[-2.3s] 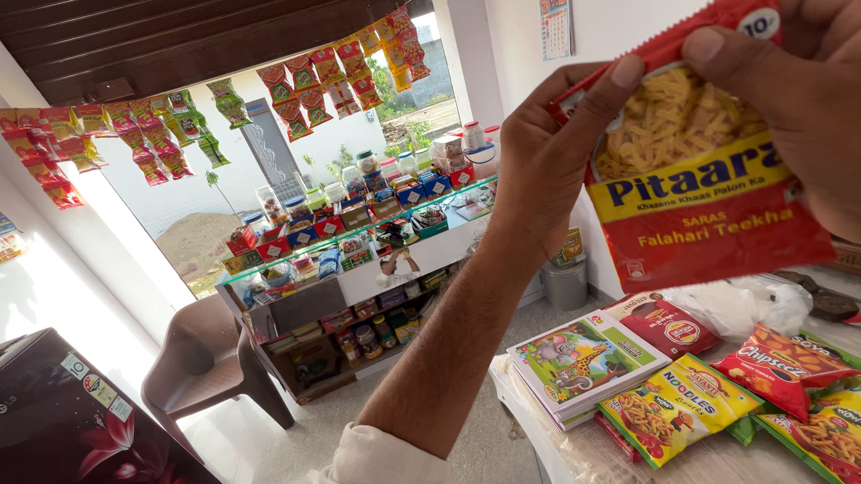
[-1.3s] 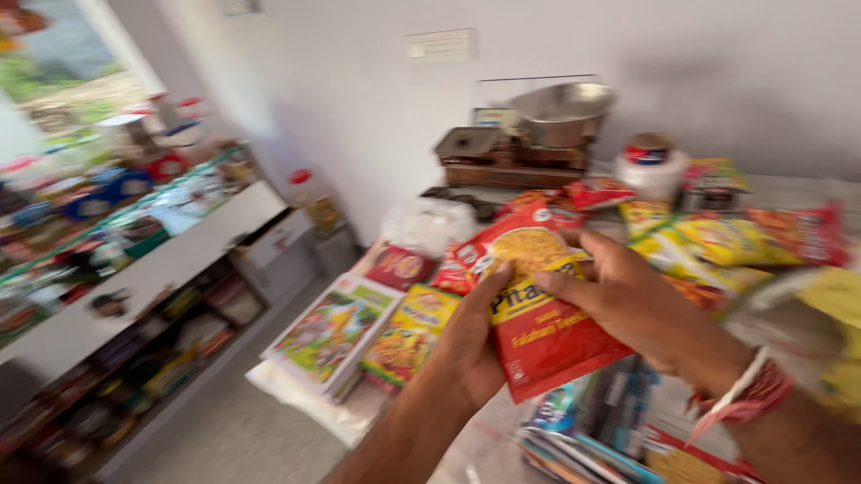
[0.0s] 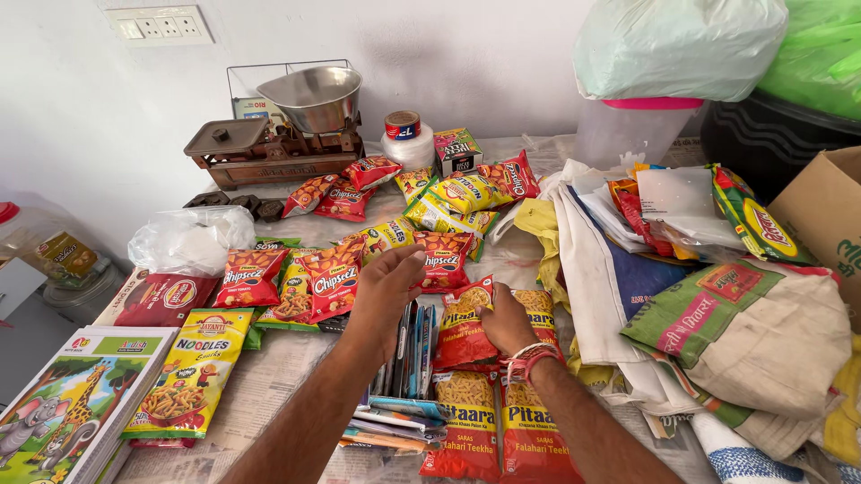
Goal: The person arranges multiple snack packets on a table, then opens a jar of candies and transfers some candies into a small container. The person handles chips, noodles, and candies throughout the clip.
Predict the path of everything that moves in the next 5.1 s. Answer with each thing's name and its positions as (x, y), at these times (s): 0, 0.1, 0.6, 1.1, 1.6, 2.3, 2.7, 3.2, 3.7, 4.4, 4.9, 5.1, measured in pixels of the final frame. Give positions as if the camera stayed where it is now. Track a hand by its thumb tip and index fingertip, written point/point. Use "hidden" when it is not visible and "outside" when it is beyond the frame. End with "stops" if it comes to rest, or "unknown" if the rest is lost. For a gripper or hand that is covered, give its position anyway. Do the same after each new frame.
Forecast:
yellow Noodles snack packet: (467, 194) (467, 194) (467, 194) (467, 194) (467, 194) (467, 194) (467, 194) (467, 194) (457, 193) (441, 183) (281, 285) (238, 290)
left hand: (419, 255)/(425, 249) (418, 257)/(423, 250) (430, 270)/(436, 263) (438, 286)/(439, 279) (448, 294)/(447, 282) (446, 292)/(444, 280) (451, 302)/(448, 287) (452, 296)/(450, 282) (432, 281)/(428, 270) (391, 239)/(435, 249) (225, 287)/(243, 275) (187, 314)/(204, 298)
right hand: (478, 307)/(493, 285) (478, 309)/(495, 285) (448, 342)/(455, 300) (440, 345)/(453, 293) (434, 351)/(441, 297) (430, 345)/(434, 299) (483, 314)/(502, 277) (479, 315)/(490, 277) (461, 226)/(473, 182) (485, 202)/(489, 192) (362, 280)/(355, 271) (321, 271)/(319, 278)

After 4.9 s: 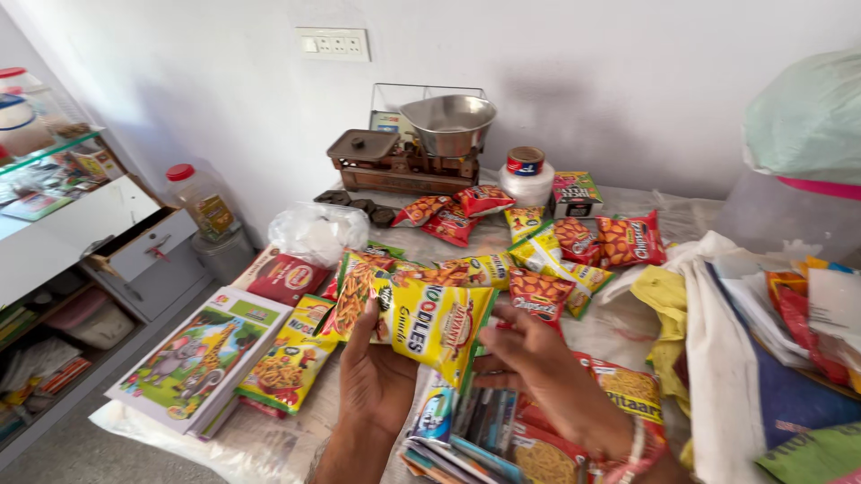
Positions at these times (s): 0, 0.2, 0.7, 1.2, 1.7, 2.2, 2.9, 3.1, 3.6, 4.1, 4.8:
yellow Noodles snack packet: (417, 316) (365, 305) (362, 369) (347, 378) (340, 364) (353, 355) (348, 372) stops
yellow Noodles snack packet: (482, 270) (482, 270) (482, 270) (482, 270) (482, 270) (482, 270) (486, 274) (490, 245) (370, 338) (388, 391) (408, 400)
left hand: (368, 303)/(383, 294) (329, 318)/(343, 305) (374, 440)/(382, 444) (375, 442)/(385, 450) (360, 433)/(358, 431) (400, 419)/(387, 353) (405, 366)/(394, 329) (398, 350)/(384, 316) (336, 311)/(382, 321) (374, 387)/(400, 366) (394, 407)/(389, 369)
right hand: (494, 330)/(482, 315) (449, 305)/(443, 310) (405, 309)/(405, 305) (357, 357)/(372, 324) (343, 361)/(373, 326) (461, 309)/(488, 282) (489, 282)/(475, 265) (494, 266)/(496, 229) (388, 357)/(338, 334) (395, 337)/(405, 327) (433, 350)/(431, 339)

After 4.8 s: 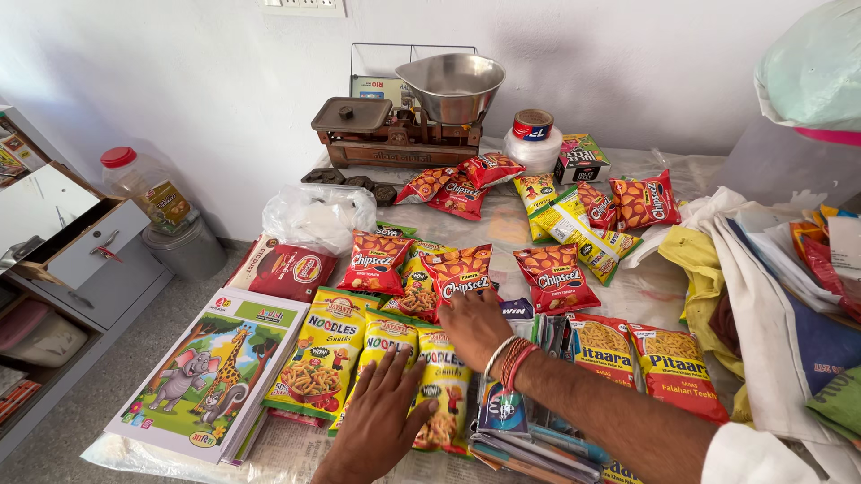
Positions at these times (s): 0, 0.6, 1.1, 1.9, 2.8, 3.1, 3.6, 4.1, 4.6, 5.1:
yellow Noodles snack packet: (583, 233) (583, 233) (583, 233) (568, 232) (448, 242) (430, 247) (407, 259) (399, 357) (402, 376) (401, 371)
left hand: (433, 399)/(418, 358) (427, 392)/(407, 338) (419, 412)/(408, 352) (499, 336)/(484, 290) (384, 235)/(424, 246) (397, 260)/(402, 256) (333, 288)/(344, 289) (362, 403)/(351, 388) (379, 395)/(359, 378) (412, 420)/(408, 402)
right hand: (457, 330)/(452, 319) (423, 432)/(429, 340) (415, 442)/(432, 348) (582, 247)/(587, 248) (524, 252)/(521, 236) (519, 230)/(505, 230) (482, 208)/(488, 214) (426, 282)/(434, 281) (401, 337)/(406, 307) (400, 388)/(388, 323)

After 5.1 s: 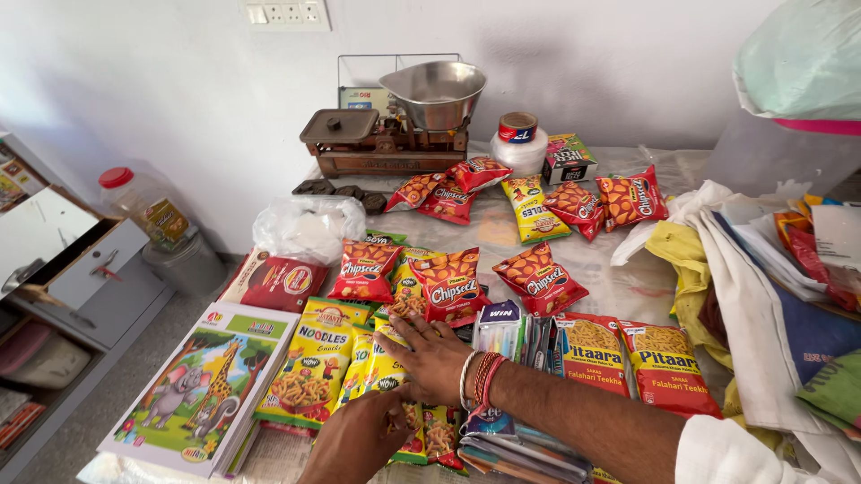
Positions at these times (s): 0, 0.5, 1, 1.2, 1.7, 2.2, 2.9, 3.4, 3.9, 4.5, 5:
yellow Noodles snack packet: (534, 208) (534, 208) (529, 208) (523, 209) (524, 190) (361, 300) (317, 357) (325, 357) (318, 358) (314, 345) (314, 345)
left hand: (405, 430)/(400, 411) (456, 333)/(447, 314) (479, 313)/(467, 290) (461, 313)/(449, 291) (427, 320)/(417, 294) (326, 337)/(312, 298) (314, 375)/(289, 341) (357, 373)/(329, 319) (386, 368)/(365, 312) (449, 309)/(432, 269) (497, 293)/(489, 254)
right hand: (392, 397)/(380, 332) (483, 242)/(490, 223) (530, 241)/(554, 232) (529, 243)/(559, 232) (539, 187)/(548, 181) (368, 226)/(358, 209) (333, 312)/(326, 286) (383, 330)/(376, 287) (414, 324)/(413, 277) (534, 283)/(543, 258) (542, 297)/(569, 278)

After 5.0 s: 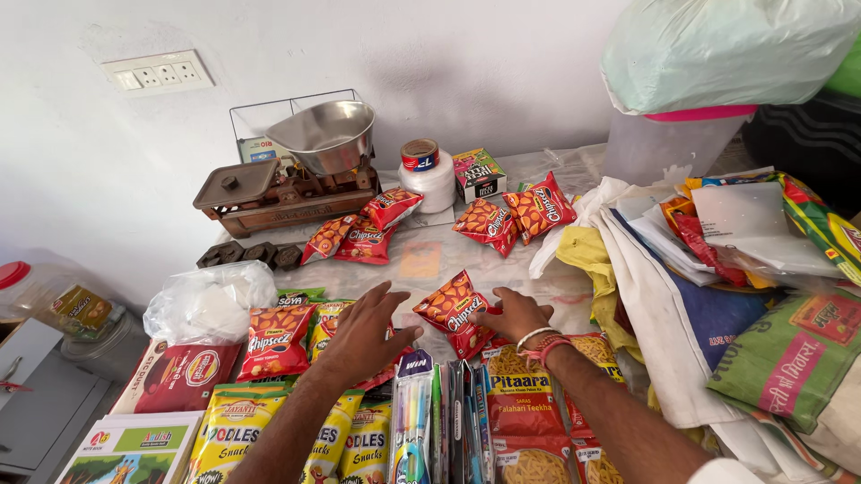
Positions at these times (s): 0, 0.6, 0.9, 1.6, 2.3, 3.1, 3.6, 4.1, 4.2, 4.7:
red Chipseez packet: (459, 313) (449, 318) (445, 319) (440, 325) (447, 337) stops
red Chipseez packet: (330, 238) (330, 238) (330, 238) (330, 238) (327, 223) (399, 247) (419, 265) (433, 260) (431, 258) (398, 266)
red Chipseez packet: (365, 242) (365, 242) (365, 242) (365, 242) (365, 242) (365, 242) (362, 238) (371, 249) (375, 250) (334, 259)
left hand: (416, 333)/(403, 294) (409, 330)/(398, 299) (409, 330)/(398, 300) (378, 292)/(360, 262) (329, 256)/(309, 230) (367, 236)/(358, 225) (389, 267)/(376, 253) (353, 262)/(349, 272) (357, 263)/(354, 270) (302, 274)/(299, 286)
right hand: (474, 320)/(500, 293) (458, 328)/(472, 302) (447, 312)/(450, 285) (435, 302)/(438, 273) (418, 279)/(423, 249) (412, 251)/(415, 240) (430, 254)/(446, 253) (447, 254)/(462, 258) (445, 250)/(459, 254) (406, 259)/(426, 260)

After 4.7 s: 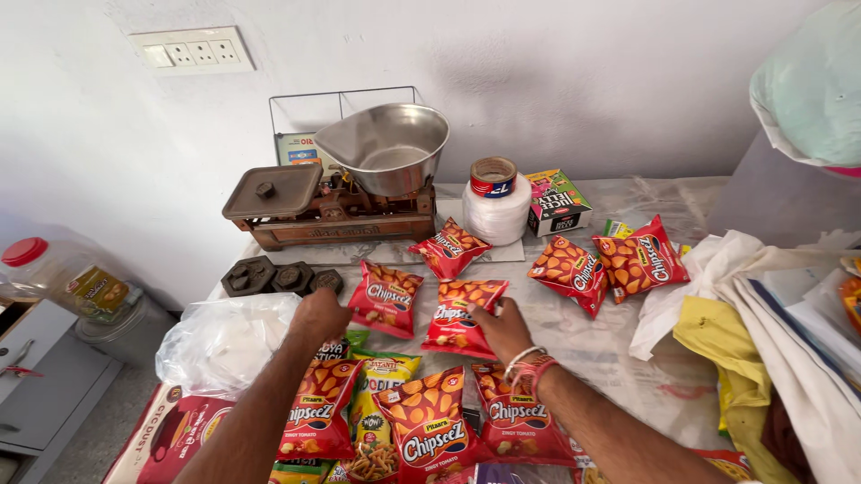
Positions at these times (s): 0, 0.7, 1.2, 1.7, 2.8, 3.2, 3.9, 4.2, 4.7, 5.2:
red Chipseez packet: (464, 317) (424, 303) (410, 292) (413, 286) (422, 280) stops
red Chipseez packet: (385, 298) (370, 297) (358, 294) stops
red Chipseez packet: (451, 249) (451, 249) (451, 249) (443, 242) (439, 311) (396, 325) (400, 328) (401, 329) (399, 334) (378, 327)
red Chipseez packet: (570, 274) (570, 274) (570, 274) (570, 274) (570, 274) (570, 274) (570, 274) (570, 274) (539, 280) (460, 303)
left hand: (343, 313)/(339, 326) (384, 313)/(375, 275) (393, 304)/(380, 269) (416, 311)/(408, 271) (383, 298)/(389, 288) (374, 300)/(365, 291) (393, 329)/(386, 316) (395, 320)/(386, 309) (388, 311)/(378, 303) (457, 280)/(458, 284)
right hand: (471, 306)/(490, 304) (434, 296)/(459, 297) (420, 295)/(435, 267) (455, 251)/(476, 256) (450, 304)/(473, 270) (410, 305)/(432, 280) (409, 330)/(435, 282) (506, 287)/(520, 252) (544, 303)/(546, 265) (507, 311)/(484, 275)

